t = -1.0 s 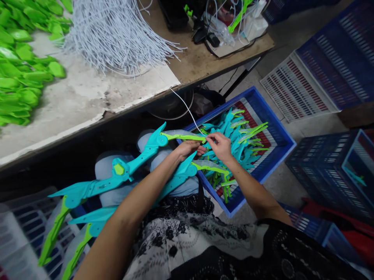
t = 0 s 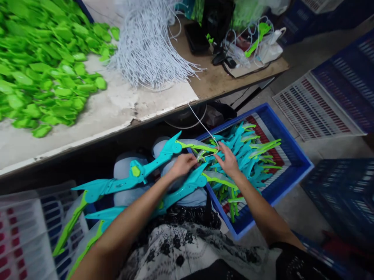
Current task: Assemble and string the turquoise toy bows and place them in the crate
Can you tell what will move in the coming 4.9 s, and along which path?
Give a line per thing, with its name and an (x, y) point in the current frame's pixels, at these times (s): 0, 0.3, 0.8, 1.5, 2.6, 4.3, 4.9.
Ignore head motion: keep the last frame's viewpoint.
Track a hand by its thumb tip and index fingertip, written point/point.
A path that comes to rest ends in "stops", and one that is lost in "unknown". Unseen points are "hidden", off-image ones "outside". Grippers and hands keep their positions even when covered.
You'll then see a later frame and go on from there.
turquoise toy bow with green tips: (159, 205) (159, 205) (159, 205) (159, 205) (151, 198) (160, 195) (170, 187)
white string: (205, 128) (153, 165) (142, 181) (154, 185) stops
white string: hidden hidden hidden (192, 123) (237, 179) hidden (145, 276)
left hand: (198, 161)/(196, 164) (88, 194)/(89, 195) (74, 205)/(73, 201) (191, 138)/(193, 142) (231, 193)/(234, 191) unknown
right hand: (215, 155)/(217, 143) (212, 144)/(214, 131) (147, 88)/(149, 92) (205, 143)/(201, 143) (245, 192)/(241, 191) (235, 189)/(236, 175) (139, 226)/(120, 221)

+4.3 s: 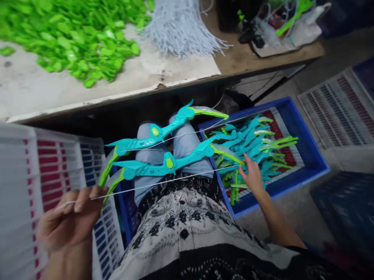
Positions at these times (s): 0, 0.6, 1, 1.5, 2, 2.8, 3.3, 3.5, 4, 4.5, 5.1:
turquoise toy bow with green tips: (169, 163) (176, 160) (189, 164) (184, 163) (184, 163) (185, 163) (185, 163) (176, 169) (162, 180) (169, 181) (160, 182)
white string: hidden (174, 191) (164, 185) (155, 176) (156, 176) (156, 176) (155, 176) (153, 176) (158, 187) (152, 186) (161, 188)
right hand: (240, 167)/(243, 154) (152, 177)/(138, 169) (165, 170)/(158, 162) (163, 171)/(157, 163) (163, 172)/(157, 163) (163, 171)/(158, 162) (163, 172)/(158, 162) (162, 173)/(156, 164) (93, 171)/(83, 164) (69, 133)/(86, 133) (60, 190)/(73, 188)

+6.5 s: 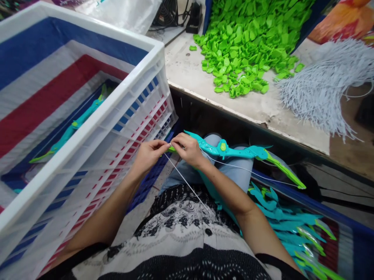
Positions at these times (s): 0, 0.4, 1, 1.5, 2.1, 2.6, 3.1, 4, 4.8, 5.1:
turquoise toy bow with green tips: (223, 148) (223, 148) (223, 148) (223, 148) (223, 148) (232, 151) (238, 171) stops
turquoise toy bow with green tips: (217, 194) (221, 191) stops
white string: (245, 170) (245, 170) (247, 171) (248, 177) (249, 176) (250, 170) (231, 164) (230, 160) (223, 163) (222, 162)
white string: (190, 187) (181, 191) (188, 195) stops
left hand: (171, 146)/(170, 146) (158, 164)/(162, 159) (156, 157)/(156, 153) (202, 151)/(203, 150) (205, 150)/(206, 150) (208, 153)/(207, 155) (186, 123)/(187, 124) (187, 116)/(189, 119) (188, 122)/(188, 116) (190, 119)/(187, 118)
right hand: (172, 143)/(170, 146) (163, 159)/(166, 160) (215, 163)/(216, 166) (211, 174)/(209, 174) (215, 175)/(212, 175) (209, 152)/(205, 143) (219, 160)/(215, 148) (218, 160)/(214, 148) (217, 163)/(214, 151) (214, 154)/(212, 145)

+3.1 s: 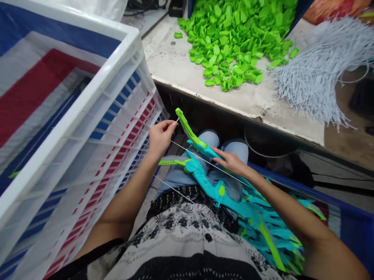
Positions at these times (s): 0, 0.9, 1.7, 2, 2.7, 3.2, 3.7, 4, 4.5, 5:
turquoise toy bow with green tips: (234, 169) (234, 168) (232, 172) (231, 173) (228, 172) (230, 172) (230, 168) (232, 170) (229, 175) (224, 178)
white string: (225, 172) (223, 168) (216, 174) (215, 173) (209, 173) (209, 162) (161, 117) (160, 118) (161, 118) (200, 173)
left hand: (176, 124)/(177, 125) (176, 116)/(178, 118) (177, 123)/(177, 116) (178, 120)/(176, 118) (177, 125)/(175, 123) (176, 120)/(180, 124) (166, 117)/(165, 118) (168, 120)/(168, 121) (166, 121)/(167, 122) (174, 127)/(175, 128)
right hand: (214, 159)/(209, 147) (213, 159)/(209, 147) (212, 162)/(209, 150) (209, 154)/(206, 144) (174, 121)/(176, 125) (193, 96)/(190, 100) (171, 120)/(169, 123) (169, 119)/(163, 117) (169, 121)/(164, 120) (177, 125)/(174, 129)

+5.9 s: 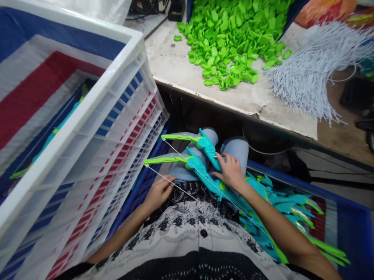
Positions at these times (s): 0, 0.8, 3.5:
turquoise toy bow with green tips: (228, 176) (230, 163) (44, 129)
turquoise toy bow with green tips: (221, 187) (225, 174) (64, 132)
white string: (213, 185) (244, 153) (24, 105)
white string: (190, 195) (244, 155) (32, 106)
left hand: (170, 182)/(175, 177) (213, 152)/(224, 146) (45, 135)/(30, 133)
right hand: (215, 167)/(218, 151) (239, 146)/(235, 143) (76, 93)/(67, 94)

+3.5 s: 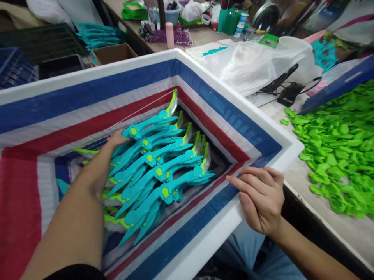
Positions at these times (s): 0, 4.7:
left hand: (133, 138)/(125, 131) outside

